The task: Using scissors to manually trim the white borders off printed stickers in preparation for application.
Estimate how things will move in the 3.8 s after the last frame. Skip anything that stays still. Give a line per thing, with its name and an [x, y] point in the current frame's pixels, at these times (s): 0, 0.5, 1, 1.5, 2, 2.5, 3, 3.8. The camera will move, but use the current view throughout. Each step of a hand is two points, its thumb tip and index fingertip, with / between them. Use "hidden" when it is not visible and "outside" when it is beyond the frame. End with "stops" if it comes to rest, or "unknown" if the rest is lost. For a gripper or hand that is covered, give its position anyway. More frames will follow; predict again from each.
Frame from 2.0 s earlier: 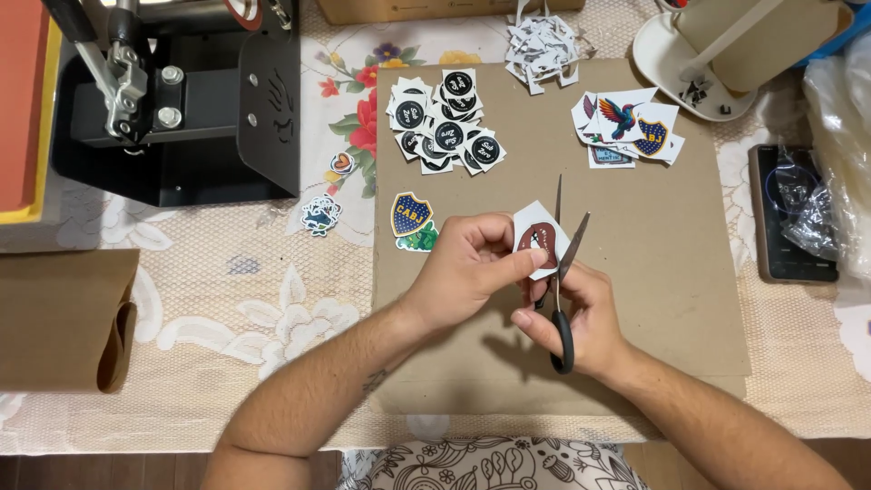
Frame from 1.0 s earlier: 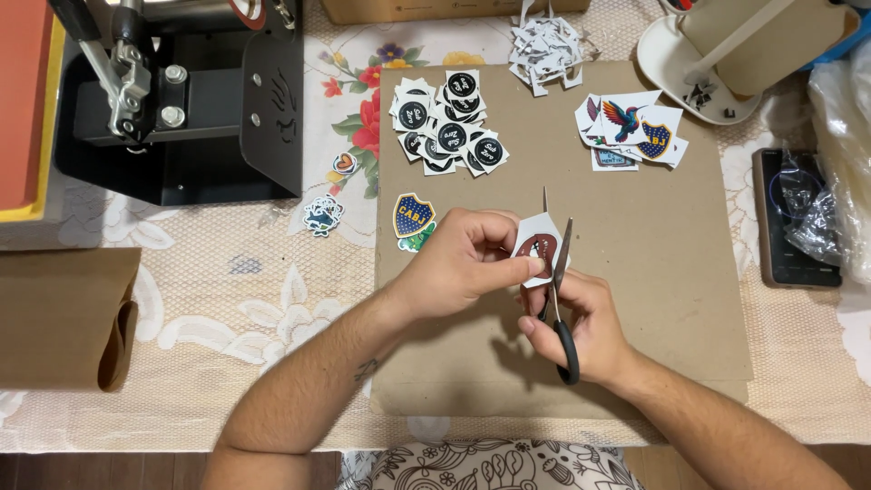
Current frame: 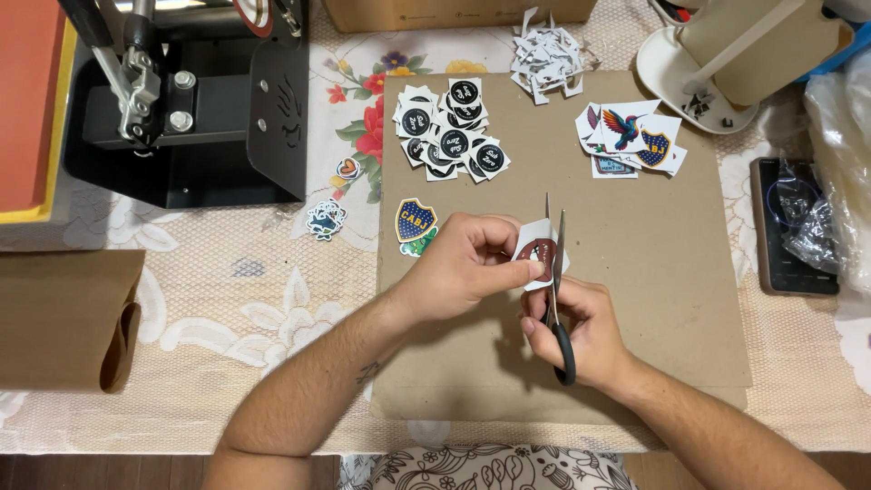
left hand: [533, 270]/[512, 277] [549, 280]/[525, 290] [550, 277]/[530, 286] [554, 275]/[530, 285] [556, 278]/[532, 288] [549, 278]/[533, 283] [553, 252]/[555, 260] [556, 266]/[554, 263]
right hand: [517, 320]/[534, 322] [518, 316]/[533, 319] [522, 315]/[535, 319] [523, 311]/[535, 317] [521, 310]/[533, 314] [528, 307]/[538, 309] [527, 304]/[541, 307] [534, 311]/[544, 312]

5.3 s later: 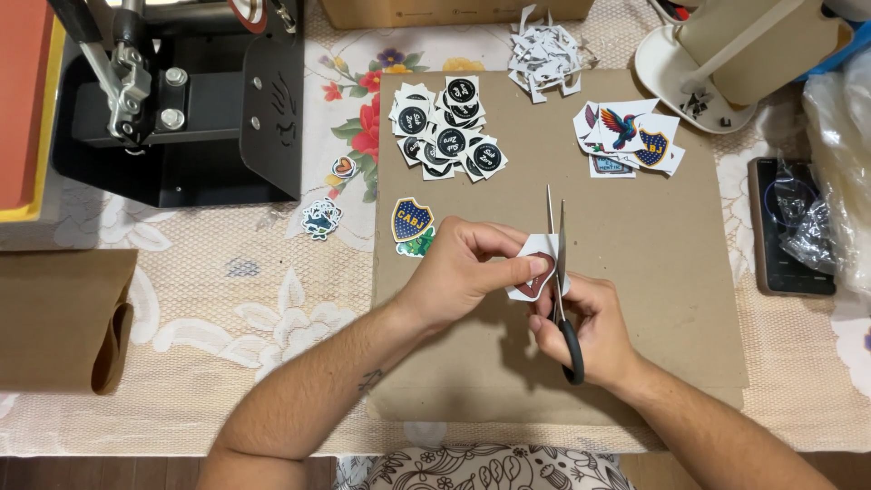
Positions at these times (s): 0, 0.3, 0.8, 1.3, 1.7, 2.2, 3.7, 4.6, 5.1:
black-handled scissors: [559, 291] [558, 292] [551, 299] [559, 289] [563, 261] [559, 256] [562, 250] [552, 254] [549, 257]
red lips sticker: [535, 269] [534, 273] [521, 279] [532, 265] [537, 218] [522, 214] [522, 215] [508, 213] [501, 214]
left hand: [548, 273]/[544, 271] [543, 279]/[540, 279] [530, 286]/[525, 285] [545, 278]/[546, 268] [550, 218]/[552, 229] [552, 215]/[547, 227] [549, 210]/[548, 222] [528, 216]/[540, 199] [520, 216]/[528, 203]
right hand: [529, 318]/[545, 321] [528, 320]/[544, 321] [524, 332]/[541, 333] [529, 319]/[544, 322] [511, 290]/[531, 293] [496, 285]/[522, 286] [502, 277]/[523, 280] [509, 288]/[538, 303] [512, 293]/[531, 301]

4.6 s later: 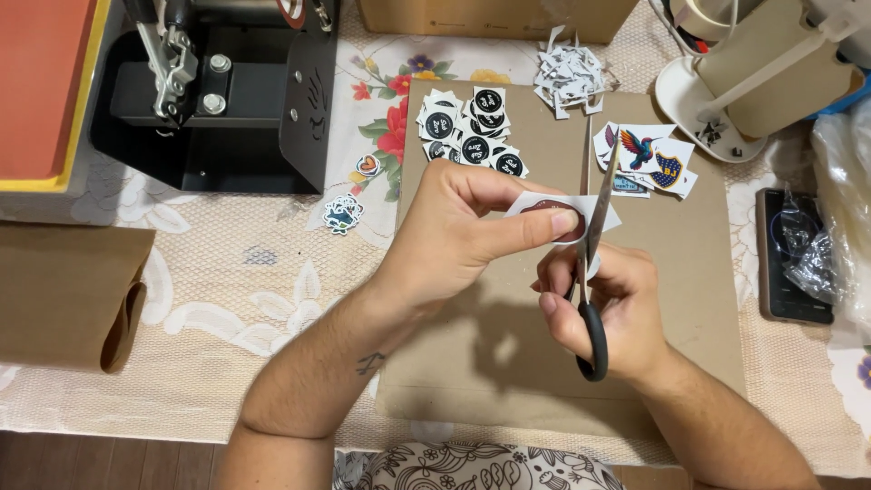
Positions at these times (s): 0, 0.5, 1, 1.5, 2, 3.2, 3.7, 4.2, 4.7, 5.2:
black-handled scissors: [584, 261] [578, 264] [577, 262] [580, 257] [593, 250] [582, 196] [563, 99] [634, 170] [687, 223] [614, 244]
red lips sticker: [553, 218] [545, 218] [546, 220] [546, 216] [567, 205] [554, 159] [544, 68] [528, 168] [584, 198] [596, 191]
left hand: [573, 222]/[584, 207] [564, 221]/[571, 209] [570, 225]/[574, 223] [570, 221]/[578, 217] [583, 222]/[568, 259] [571, 169]/[556, 185] [559, 73]/[542, 92] [536, 184]/[538, 169] [597, 217]/[604, 216] [613, 208]/[604, 236]
right hand: [540, 291]/[567, 307] [540, 296]/[558, 306] [542, 296]/[563, 301] [542, 292]/[562, 302] [546, 276]/[577, 294] [536, 227]/[550, 232] [542, 119]/[550, 122] [590, 197]/[608, 185] [610, 237]/[645, 234] [558, 281]/[574, 283]

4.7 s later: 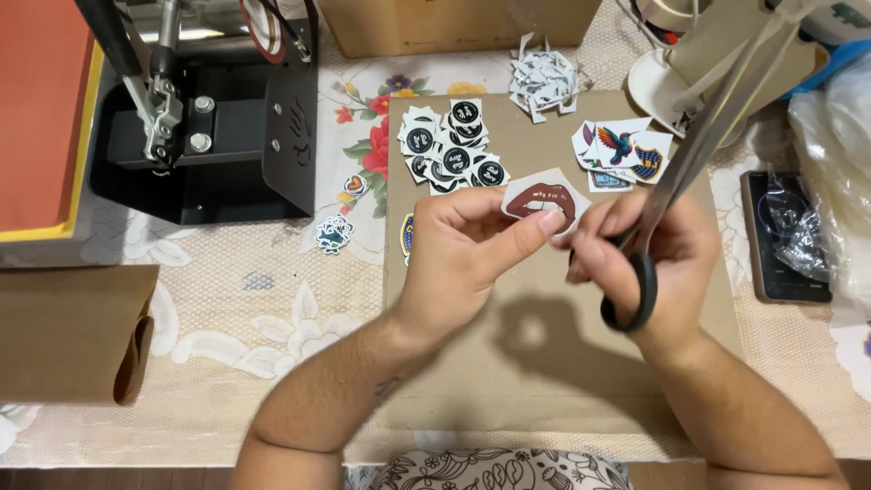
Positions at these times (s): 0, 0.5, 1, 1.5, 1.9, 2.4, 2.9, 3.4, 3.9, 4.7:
black-handled scissors: [651, 218] [583, 244] [582, 241] [581, 241] [583, 240] [578, 248] [571, 249] [573, 251] [578, 246] [578, 246]
left hand: [557, 220]/[564, 219] [564, 212]/[560, 239] [566, 214]/[559, 239] [563, 212]/[555, 242] [566, 214]/[559, 239] [556, 217]/[552, 236] [546, 219]/[532, 240] [547, 224]/[540, 234] [555, 220]/[548, 244] [546, 223]/[542, 222]
right hand: [579, 237]/[613, 231] [531, 284]/[549, 285] [530, 280]/[554, 278] [529, 279]/[554, 277] [532, 273]/[557, 276] [530, 283]/[548, 288] [532, 288]/[547, 291] [534, 293]/[550, 291] [535, 284]/[558, 292] [536, 289]/[557, 295]

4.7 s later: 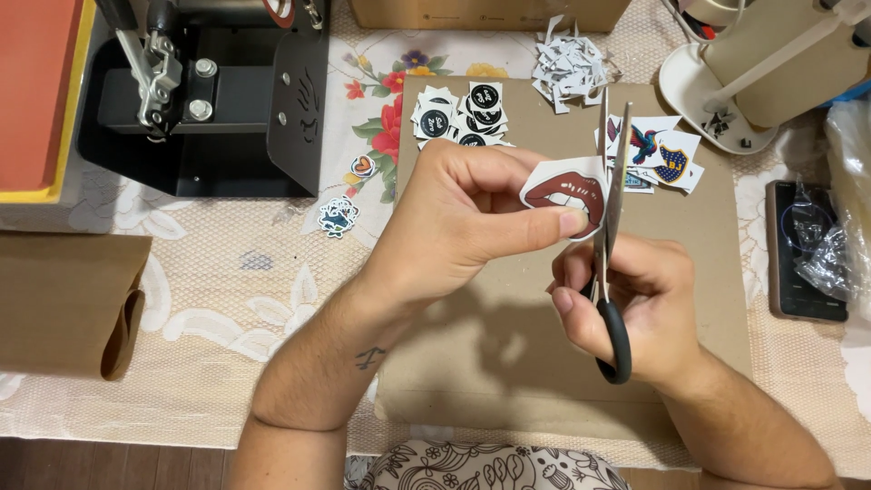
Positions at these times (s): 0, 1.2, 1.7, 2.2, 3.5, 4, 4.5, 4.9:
red lips sticker: [566, 196] [576, 204] [573, 204] [573, 202] [579, 205] stops
left hand: [579, 222]/[576, 222] [597, 203]/[589, 240] [594, 200]/[585, 240] [593, 202]/[582, 237] [588, 208]/[581, 245] [595, 209]/[582, 256] [591, 211]/[586, 241] [590, 219]/[585, 228]
right hand: [555, 289]/[577, 298] [563, 279]/[583, 288] [559, 287]/[577, 284] [560, 282]/[578, 287] [556, 269]/[577, 280] [562, 275]/[580, 287] [562, 279]/[587, 294] [565, 283]/[586, 289]

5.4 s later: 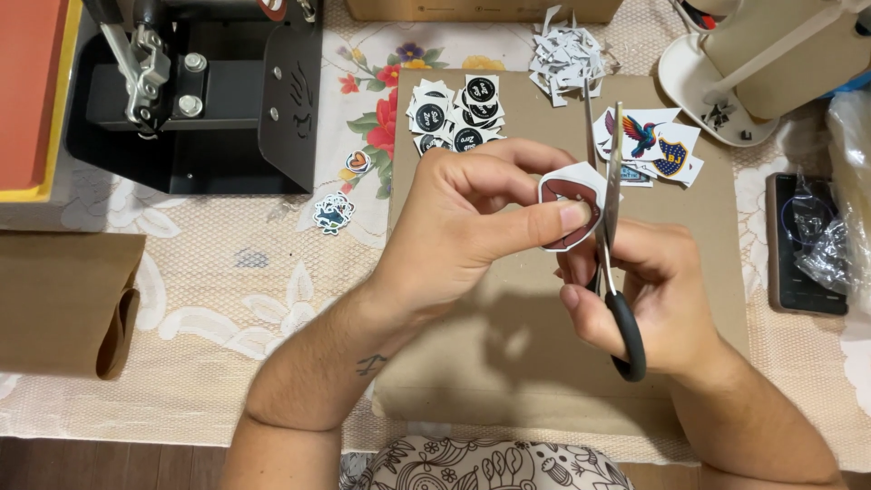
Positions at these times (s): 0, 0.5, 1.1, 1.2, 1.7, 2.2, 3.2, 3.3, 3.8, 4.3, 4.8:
black-handled scissors: [606, 245] [604, 247] [601, 252] [601, 253] [602, 249] [609, 245] [612, 230] [611, 230] [611, 228] [617, 227] [605, 226]
left hand: [577, 216]/[574, 218] [573, 220]/[566, 218] [575, 231]/[568, 229] [576, 231]/[567, 233] [576, 229]/[566, 232] [587, 227]/[577, 237] [588, 216]/[583, 227] [588, 217]/[584, 222] [586, 213]/[581, 219] [586, 213]/[584, 202] [579, 195]/[591, 187]
right hand: [565, 284]/[586, 291] [570, 290]/[592, 301] [572, 303]/[600, 306] [570, 300]/[601, 305] [571, 299]/[601, 305] [573, 295]/[593, 295] [573, 278]/[596, 289] [571, 278]/[597, 290] [572, 281]/[601, 290] [579, 280]/[604, 292] [557, 275]/[579, 286]

